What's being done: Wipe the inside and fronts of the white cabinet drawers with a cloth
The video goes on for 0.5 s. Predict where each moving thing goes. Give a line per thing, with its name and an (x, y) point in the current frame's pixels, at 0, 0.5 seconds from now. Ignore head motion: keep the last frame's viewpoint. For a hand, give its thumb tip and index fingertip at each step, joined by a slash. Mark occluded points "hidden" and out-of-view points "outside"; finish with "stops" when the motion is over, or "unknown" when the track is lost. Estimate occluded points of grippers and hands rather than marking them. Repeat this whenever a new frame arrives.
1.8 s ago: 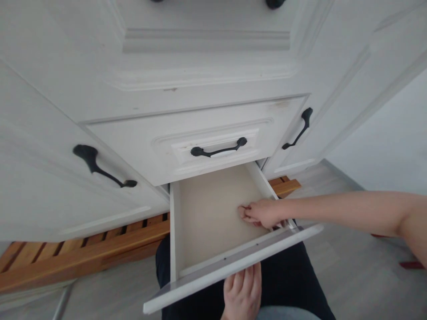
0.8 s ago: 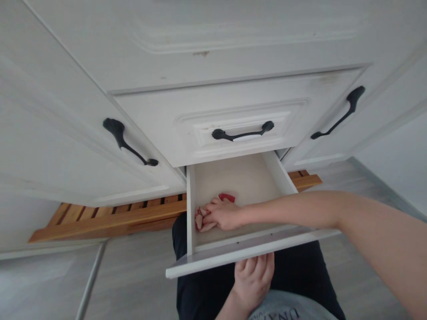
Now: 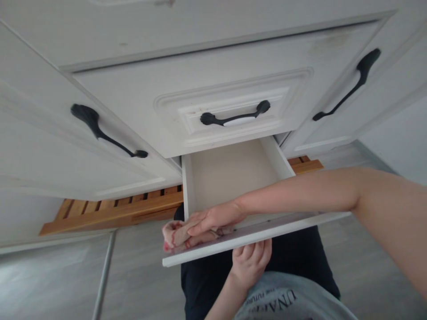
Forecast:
pink patterned cloth: (211, 215) (214, 228)

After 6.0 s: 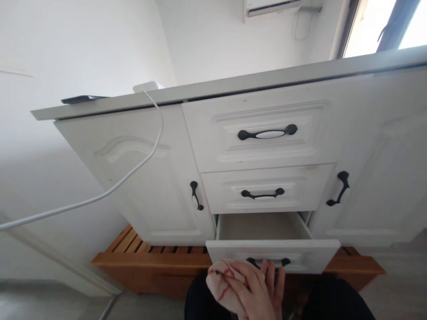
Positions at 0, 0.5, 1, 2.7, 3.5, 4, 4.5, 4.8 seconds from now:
pink patterned cloth: (225, 284) (235, 246) (242, 218) (290, 220) (272, 253) (226, 233) (257, 244) (303, 241)

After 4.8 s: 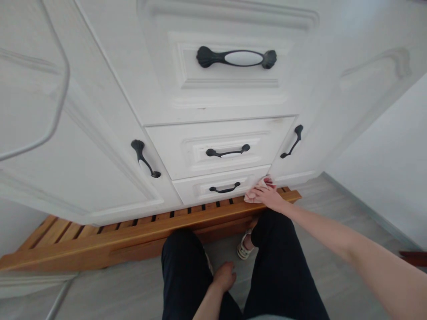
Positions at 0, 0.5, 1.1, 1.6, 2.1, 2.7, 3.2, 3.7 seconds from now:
pink patterned cloth: (259, 190) (203, 189) (236, 184) (254, 182) (245, 200) (208, 203) (286, 199) (288, 234)
left hand: (239, 274)/(235, 268) (239, 275)/(235, 271) (238, 273)/(234, 267) (238, 276)/(235, 269) (238, 276)/(234, 270) (238, 275)/(234, 268) (230, 270)/(235, 254) (247, 239)/(248, 229)
right hand: (261, 197)/(254, 199) (201, 202)/(193, 199) (240, 190)/(231, 185) (259, 189)/(251, 183) (248, 204)/(241, 201) (205, 210)/(201, 209) (290, 204)/(287, 195) (297, 218)/(286, 207)

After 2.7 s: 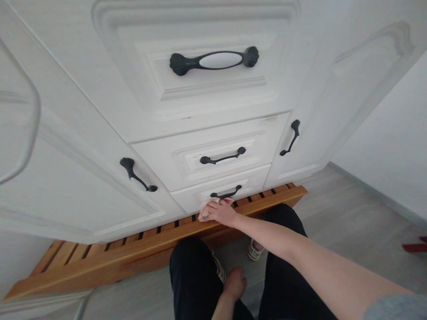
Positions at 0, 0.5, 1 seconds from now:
pink patterned cloth: (211, 209) (291, 197) (295, 237)
left hand: (249, 279)/(245, 272) (241, 275)/(244, 258) (253, 244)/(254, 233)
right hand: (209, 216)/(205, 216) (295, 202)/(291, 193) (303, 219)/(291, 207)

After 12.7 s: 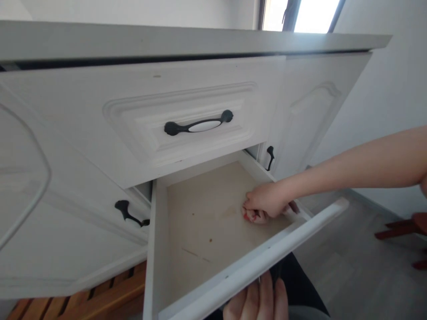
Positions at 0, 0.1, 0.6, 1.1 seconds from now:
pink patterned cloth: (257, 213) (267, 226) (187, 196) (192, 269)
left hand: (272, 285)/(278, 283) (273, 287)/(279, 284) (278, 291)/(279, 286) (280, 294)/(279, 287)
right hand: (270, 212)/(255, 217) (281, 230)/(261, 235) (192, 202)/(180, 197) (198, 265)/(177, 282)

